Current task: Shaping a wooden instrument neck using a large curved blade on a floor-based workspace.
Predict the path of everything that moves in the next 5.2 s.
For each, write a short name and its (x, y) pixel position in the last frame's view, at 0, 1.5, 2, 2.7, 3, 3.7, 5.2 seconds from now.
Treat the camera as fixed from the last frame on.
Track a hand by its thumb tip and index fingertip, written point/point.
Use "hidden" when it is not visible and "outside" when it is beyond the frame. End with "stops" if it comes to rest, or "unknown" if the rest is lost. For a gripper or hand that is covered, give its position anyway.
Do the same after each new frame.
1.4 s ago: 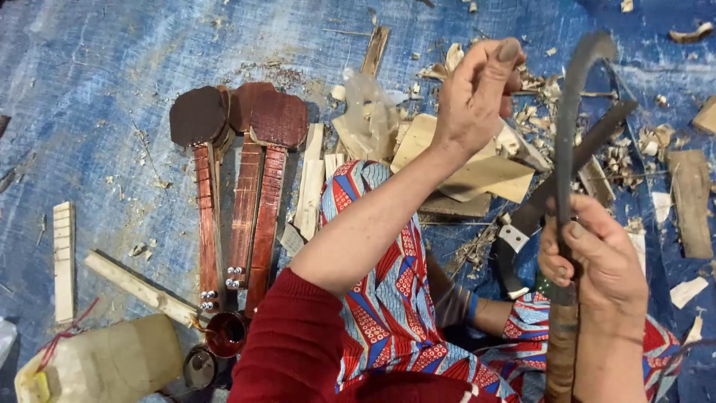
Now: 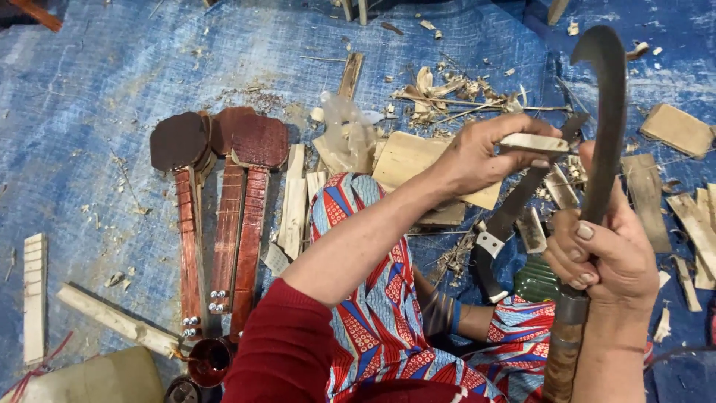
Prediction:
large curved billhook blade with wooden handle: (593, 213) (596, 193) (619, 212) (581, 229) (555, 234) (556, 265) (484, 275)
long pale wooden neck with fret grooves: (533, 146) (523, 158) (521, 155) (508, 145) (506, 139) (498, 136) (439, 89)
left hand: (535, 162)/(553, 138) (523, 169)/(537, 153) (520, 166)/(528, 152) (518, 151)/(523, 134) (509, 147)/(510, 126) (494, 136)/(489, 113) (380, 46)/(390, 44)
right hand: (578, 229)/(584, 143) (543, 234)/(563, 151) (537, 229)/(557, 143) (523, 227)/(554, 159) (515, 220)/(516, 195) (515, 219)/(513, 200) (519, 211)/(557, 174)

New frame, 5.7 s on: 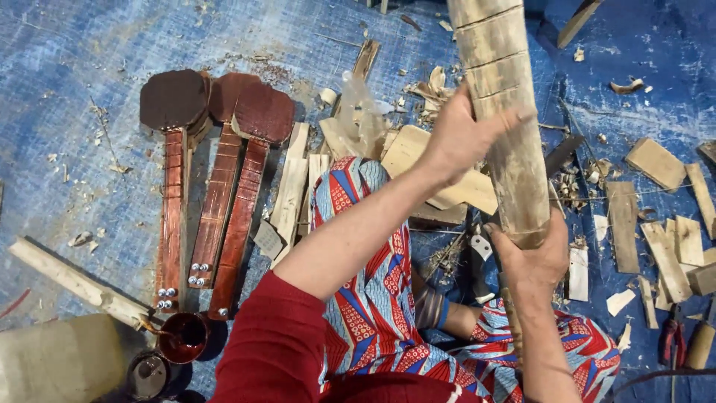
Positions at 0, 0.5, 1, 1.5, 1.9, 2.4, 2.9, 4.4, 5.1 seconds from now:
large curved billhook blade with wooden handle: (507, 300) (506, 290) (505, 284) (505, 280) (531, 265) (530, 266) (553, 245) outside (675, 284)
long pale wooden neck with fret grooves: (501, 90) (509, 95) (533, 120) (503, 79) (489, 78) (466, 85) (461, 96) (525, 53) (689, 197)
left hand: (537, 114)/(509, 88) (507, 92)/(525, 84) (542, 147)/(530, 128) (525, 79)/(519, 27) (500, 53)/(515, 15) (481, 49)/(483, 61) (489, 66)/(482, 73) (502, 47)/(515, 30) (633, 178)/(652, 163)
right hand: (484, 226)/(540, 203) (478, 226)/(534, 206) (504, 233)/(520, 220) (503, 263)/(511, 255) (531, 257)/(523, 252) (528, 255)/(527, 248) (542, 257)/(567, 250) outside (594, 297)/(625, 231)

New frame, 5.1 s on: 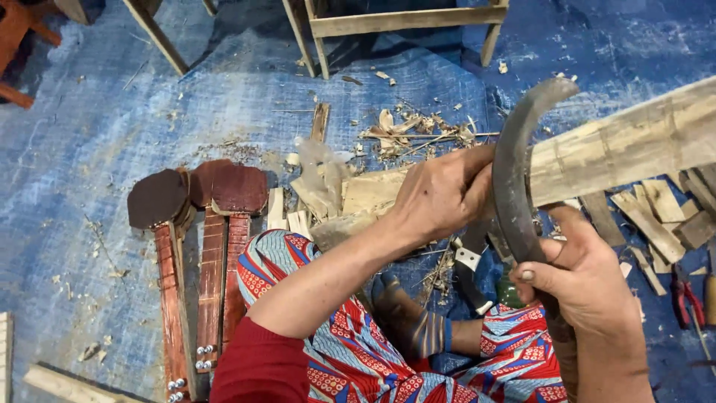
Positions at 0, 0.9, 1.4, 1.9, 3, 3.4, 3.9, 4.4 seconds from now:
large curved billhook blade with wooden handle: (528, 249) (524, 252) (522, 253) (518, 251) (520, 245) (520, 242) (520, 237) (519, 231)
long pale wooden neck with fret grooves: (537, 174) (530, 191) (528, 193) (529, 197) (532, 199) (534, 199) (535, 198) (479, 159)
left hand: (491, 170)/(504, 154) (489, 188)/(492, 176) (489, 192)/(490, 177) (487, 194)/(491, 192) (492, 200)/(486, 193) (497, 205)/(491, 192) (497, 207)/(490, 195) (463, 173)/(459, 167)
right hand: (524, 277)/(534, 211) (515, 276)/(525, 206) (514, 277)/(524, 213) (513, 274)/(519, 220) (515, 264)/(522, 219) (518, 260)/(529, 233) (514, 254)/(537, 238) (591, 267)/(584, 183)

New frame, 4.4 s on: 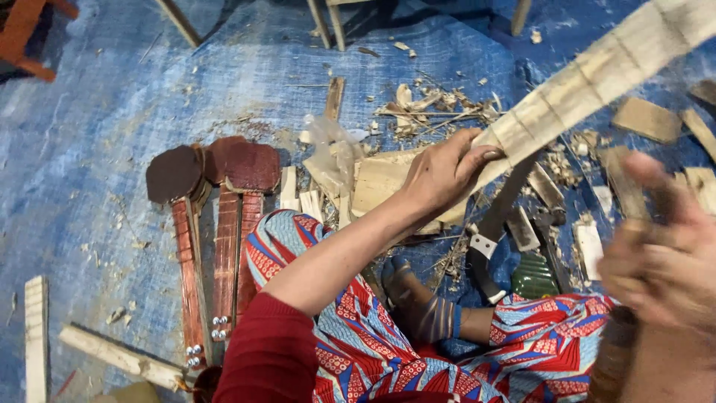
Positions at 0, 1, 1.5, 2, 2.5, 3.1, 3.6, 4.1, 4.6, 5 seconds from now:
large curved billhook blade with wooden handle: (548, 217) (545, 204) (571, 219) (496, 232) (494, 235) (494, 239) (494, 241) (494, 240) (500, 240) (500, 240)
long pale wooden neck with fret grooves: (509, 137) (471, 163) (501, 187) (507, 189) (505, 195) (507, 200) (507, 203) (510, 205) (516, 209) (515, 212)
left hand: (490, 151)/(486, 145) (469, 172)/(483, 177) (476, 185)/(471, 164) (472, 188)/(471, 199) (466, 195)/(468, 203) (465, 201)/(461, 205) (463, 206)/(453, 213) (470, 216)/(458, 212) (473, 227)/(464, 220) (470, 236)/(480, 202)
right hand: (629, 262)/(632, 167) (569, 171)/(530, 184) (578, 187)/(562, 199) (491, 249)/(493, 205) (493, 251)/(497, 215) (491, 255)/(496, 224) (493, 256)/(498, 231) (493, 255)/(498, 232) (497, 252)/(503, 229) (498, 254)/(504, 228)

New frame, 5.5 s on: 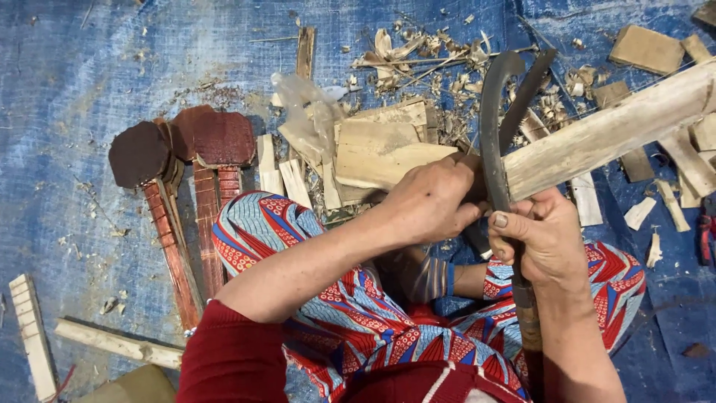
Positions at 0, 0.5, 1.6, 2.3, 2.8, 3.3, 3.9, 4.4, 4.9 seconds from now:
large curved billhook blade with wooden handle: (500, 204) (506, 203) (532, 217) (502, 225) (504, 225) (501, 221) (505, 210) (500, 223) (498, 222)
long pale wooden neck with fret grooves: (520, 172) (524, 171) (497, 175) (484, 178) (486, 181) (510, 181) (516, 180) (509, 182) (506, 184)
left hand: (475, 210)/(462, 189) (474, 209)/(468, 181) (488, 199)/(481, 168) (466, 194)/(471, 171) (467, 201)/(459, 186) (472, 212)/(465, 183) (478, 211)/(470, 189) (468, 207)/(465, 192) (464, 209)/(458, 190)
right hand: (498, 221)/(510, 201) (504, 219)/(525, 203) (533, 237)/(529, 149) (496, 246)/(509, 161) (498, 241)/(519, 163) (500, 241)/(509, 190) (497, 227)/(514, 190) (495, 245)/(515, 195) (495, 245)/(511, 205)

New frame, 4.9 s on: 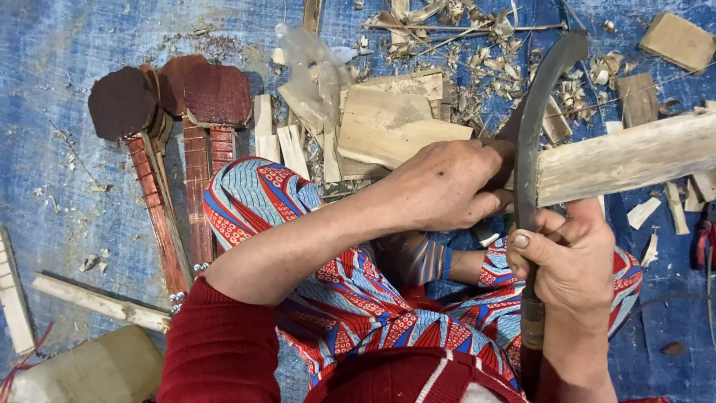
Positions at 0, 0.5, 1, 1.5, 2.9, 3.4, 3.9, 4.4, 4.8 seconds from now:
large curved billhook blade with wooden handle: (525, 215) (525, 216) (526, 212) (525, 207) (584, 193) (624, 185) (576, 223) (584, 218) (584, 219)
long pale wooden neck with fret grooves: (546, 176) (546, 177) (546, 179) (546, 178) (489, 136) (513, 145) (540, 150) (565, 162) (564, 166)
left hand: (493, 198)/(488, 176) (494, 199)/(487, 178) (493, 209)/(495, 180) (501, 207)/(493, 176) (527, 180)/(517, 186) (510, 133)/(476, 132) (563, 135)/(516, 134) (573, 152)/(540, 138) (571, 158)/(527, 149)
right hand: (518, 240)/(541, 198) (518, 240)/(539, 181) (524, 236)/(556, 206) (519, 220)/(539, 197) (622, 161)/(580, 193) (678, 150)/(629, 150) (562, 243)/(586, 153) (568, 258)/(607, 180) (573, 252)/(603, 212)

